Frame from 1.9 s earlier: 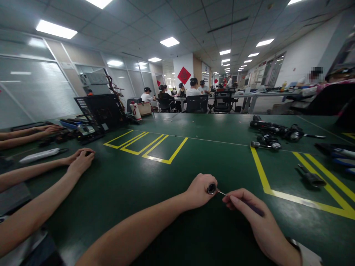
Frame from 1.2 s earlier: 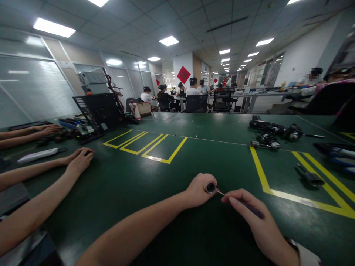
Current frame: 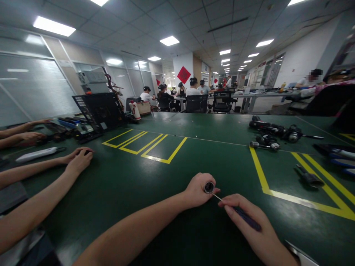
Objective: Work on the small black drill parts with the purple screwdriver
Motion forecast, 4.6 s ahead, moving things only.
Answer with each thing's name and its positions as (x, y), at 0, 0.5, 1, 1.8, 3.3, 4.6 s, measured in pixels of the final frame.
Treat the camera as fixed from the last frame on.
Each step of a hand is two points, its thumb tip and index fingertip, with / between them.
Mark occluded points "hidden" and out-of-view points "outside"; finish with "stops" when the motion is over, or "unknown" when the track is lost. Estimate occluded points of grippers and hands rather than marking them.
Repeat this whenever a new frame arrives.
purple screwdriver: (236, 210) (238, 207) (235, 200) (237, 198) (236, 210) (236, 198)
right hand: (226, 208)/(220, 207) (227, 204)/(221, 203) (226, 199)/(220, 197) (230, 194)/(224, 199) (226, 208)/(219, 204) (228, 193)/(222, 196)

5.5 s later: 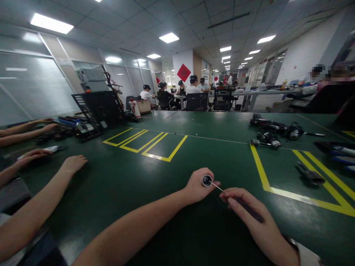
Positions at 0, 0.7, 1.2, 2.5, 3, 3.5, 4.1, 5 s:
purple screwdriver: (236, 199) (236, 206) (231, 210) (261, 177) (314, 170) (312, 163) (236, 210) (248, 205)
small black cylindrical drill part: (206, 180) (206, 179) (207, 181) hidden hidden hidden (291, 193) (291, 193)
small black cylindrical drill part: (312, 177) (312, 177) (312, 177) (312, 177) (312, 177) (303, 193) (216, 222) (216, 210)
left hand: (220, 185)/(212, 183) (219, 183)/(211, 183) (220, 185)/(212, 184) (248, 229)/(244, 217) (319, 208)/(320, 203) (306, 212)/(300, 192) (233, 262)/(231, 223) (219, 239)/(221, 236)
right hand: (229, 201)/(222, 198) (229, 208)/(223, 204) (225, 213)/(217, 205) (247, 177)/(243, 174) (300, 171)/(309, 168) (296, 165)/(305, 162) (220, 217)/(220, 214) (236, 211)/(232, 200)

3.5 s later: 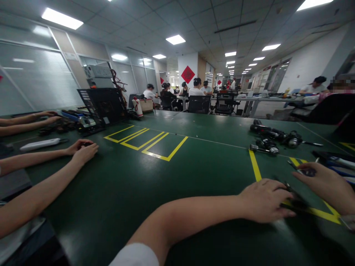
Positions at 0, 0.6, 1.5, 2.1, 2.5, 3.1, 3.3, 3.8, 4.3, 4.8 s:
purple screwdriver: (307, 171) (231, 211) (243, 207) (251, 195) (242, 214) (239, 225) (249, 228) (234, 239) (232, 243) (248, 229)
small black cylindrical drill part: (292, 194) (211, 214) (212, 205) (207, 201) (205, 197) (203, 197) (203, 198) (203, 200) stops
left hand: (297, 217)/(293, 198) (225, 259)/(225, 222) (212, 237)/(214, 235) (210, 216)/(204, 209) (208, 205)/(202, 193) (206, 205)/(206, 190) (205, 206)/(206, 192) (208, 209)/(208, 196) (208, 208)/(208, 198) (205, 205)/(205, 196)
right hand: (292, 173)/(300, 170) (215, 216)/(215, 214) (230, 211)/(227, 201) (240, 192)/(235, 187) (231, 204)/(233, 225) (228, 219)/(232, 241) (237, 223)/(232, 234) (222, 237)/(210, 229) (220, 240)/(209, 234) (235, 220)/(239, 245)

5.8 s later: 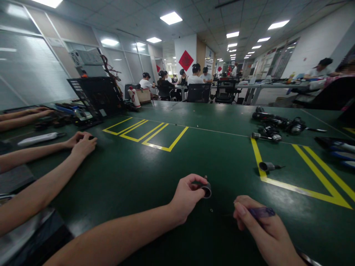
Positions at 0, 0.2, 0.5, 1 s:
purple screwdriver: (251, 214) (245, 211) (238, 212) (237, 213)
right hand: (237, 206)/(239, 227) (232, 204)/(232, 223) (226, 207)/(225, 222) (225, 209)/(227, 225)

